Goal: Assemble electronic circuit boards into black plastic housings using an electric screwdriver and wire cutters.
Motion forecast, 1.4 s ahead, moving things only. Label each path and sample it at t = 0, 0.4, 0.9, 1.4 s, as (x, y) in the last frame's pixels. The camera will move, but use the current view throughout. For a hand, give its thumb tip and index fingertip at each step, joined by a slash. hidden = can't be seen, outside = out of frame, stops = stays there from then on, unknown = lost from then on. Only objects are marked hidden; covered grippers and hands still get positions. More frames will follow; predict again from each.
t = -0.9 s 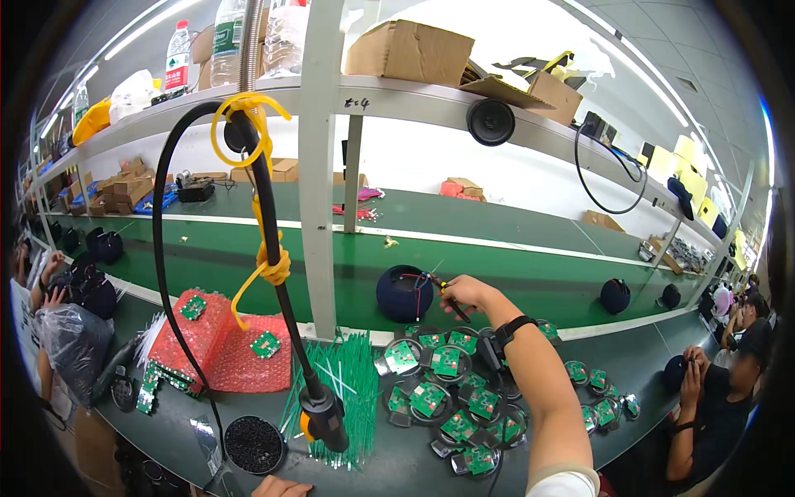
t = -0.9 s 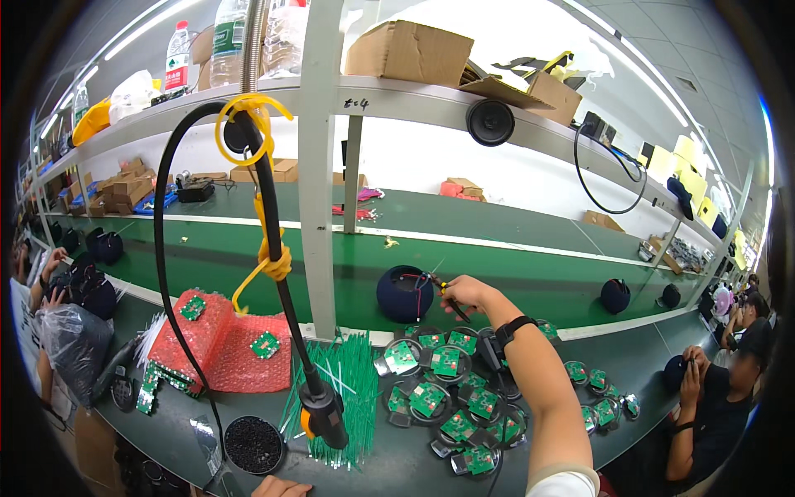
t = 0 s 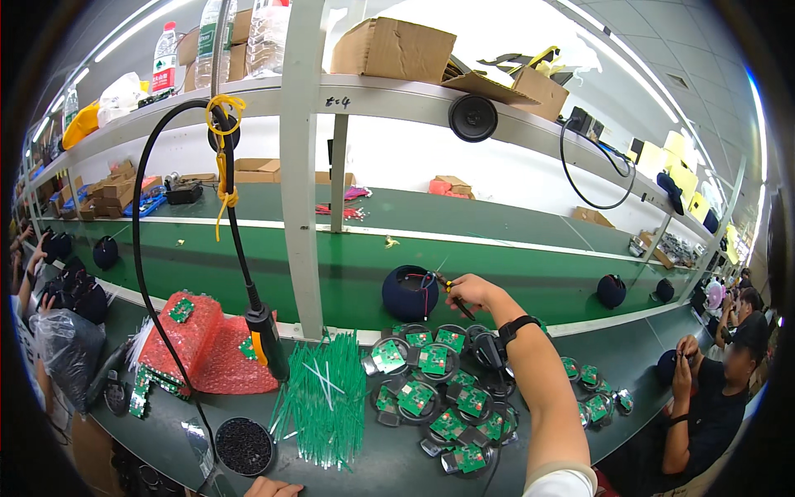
yellow and black wire cutters: (452, 292) (461, 293) (473, 280) (475, 277)
right hand: (449, 294)/(445, 295) (455, 293)/(453, 297) (466, 287)/(473, 285) (487, 289)/(485, 278)

